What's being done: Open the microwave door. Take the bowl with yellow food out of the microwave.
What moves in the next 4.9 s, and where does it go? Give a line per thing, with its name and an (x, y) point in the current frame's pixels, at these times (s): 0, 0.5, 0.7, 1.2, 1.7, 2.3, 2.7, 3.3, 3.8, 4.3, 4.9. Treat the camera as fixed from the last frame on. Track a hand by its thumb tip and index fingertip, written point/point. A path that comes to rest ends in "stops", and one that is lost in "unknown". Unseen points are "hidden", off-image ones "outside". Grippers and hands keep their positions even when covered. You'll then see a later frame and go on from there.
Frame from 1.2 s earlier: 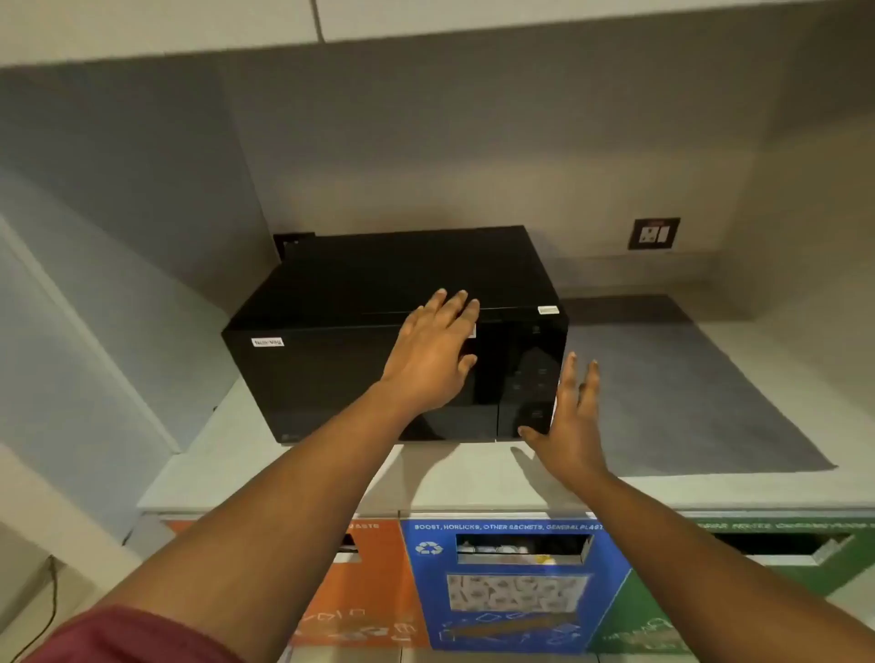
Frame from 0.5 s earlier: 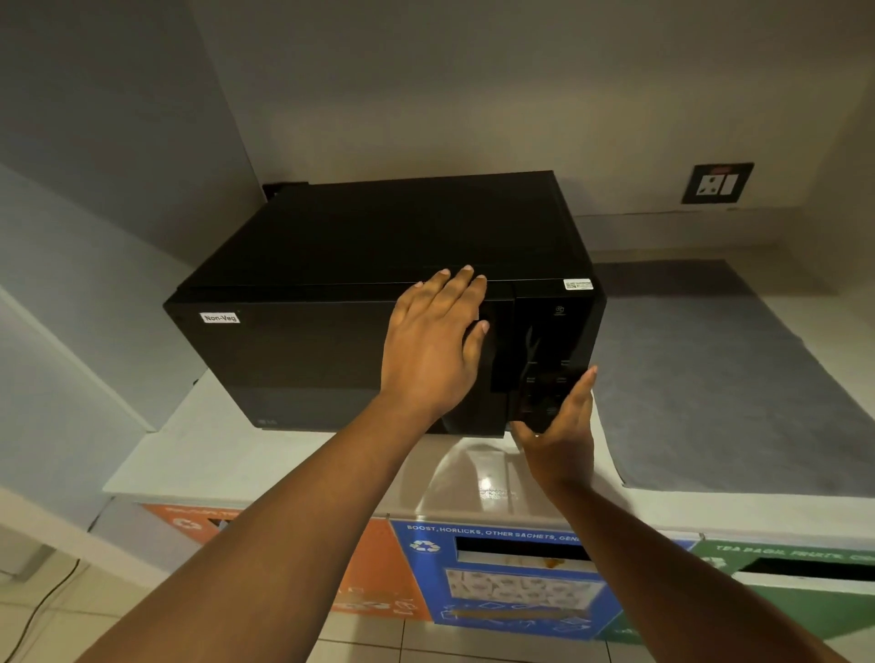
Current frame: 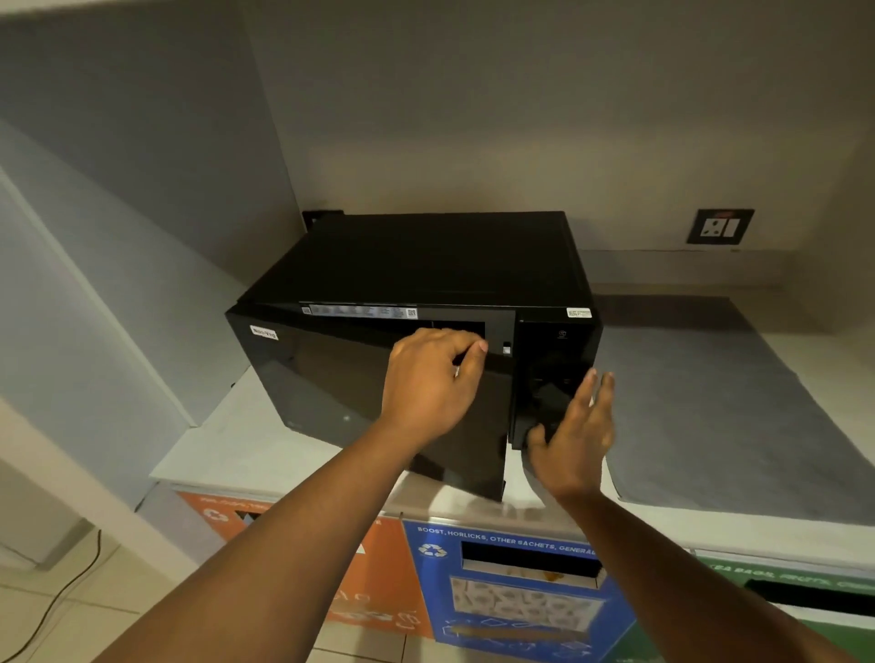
black microwave door: (375, 396) (332, 476) (273, 510) (166, 516) (144, 522) (231, 416) (231, 416) (231, 416) (231, 416) (231, 416) hidden
glass bowl with yellow food: hidden (405, 337) (405, 337) (405, 337) (405, 337) (405, 337) (405, 337) (401, 347) (398, 386) (529, 426) (729, 422)
left hand: (477, 344)/(483, 351) (346, 422)/(349, 379) (279, 429)/(252, 363) (172, 441)/(178, 367) (199, 410)/(195, 361) (325, 362)/(328, 353) (362, 335)/(376, 331) (369, 341)/(382, 339) (345, 370)/(367, 363) (484, 401)/(508, 398) (699, 401)/(711, 405)
right hand: (536, 425)/(593, 370) (485, 353)/(499, 292) (471, 361)/(485, 299) (464, 369)/(479, 299) (447, 367)/(462, 306) (443, 367)/(449, 353) (431, 338)/(423, 340) (430, 341)/(420, 341) (438, 378)/(424, 367) (589, 435)/(568, 417) (783, 420)/(752, 414)

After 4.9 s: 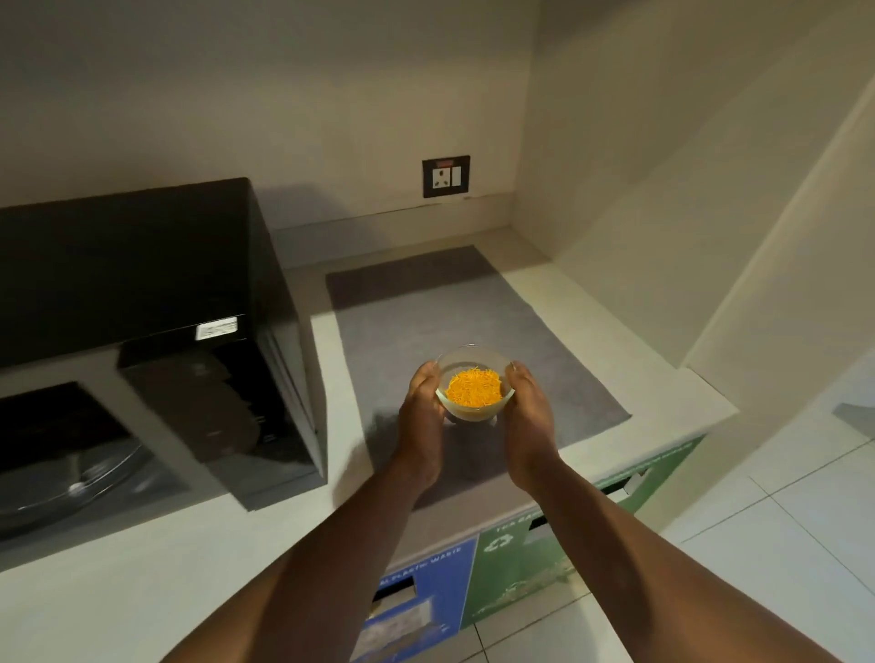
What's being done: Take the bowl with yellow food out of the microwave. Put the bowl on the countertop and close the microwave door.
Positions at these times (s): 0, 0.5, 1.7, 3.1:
glass bowl with yellow food: (473, 385) (481, 378) (442, 412) (442, 412)
left hand: (441, 373)/(457, 371) (447, 366)/(461, 368) outside outside
right hand: (512, 370)/(490, 370) (514, 368)/(492, 373) (121, 387)/(158, 320) (96, 404)/(108, 328)

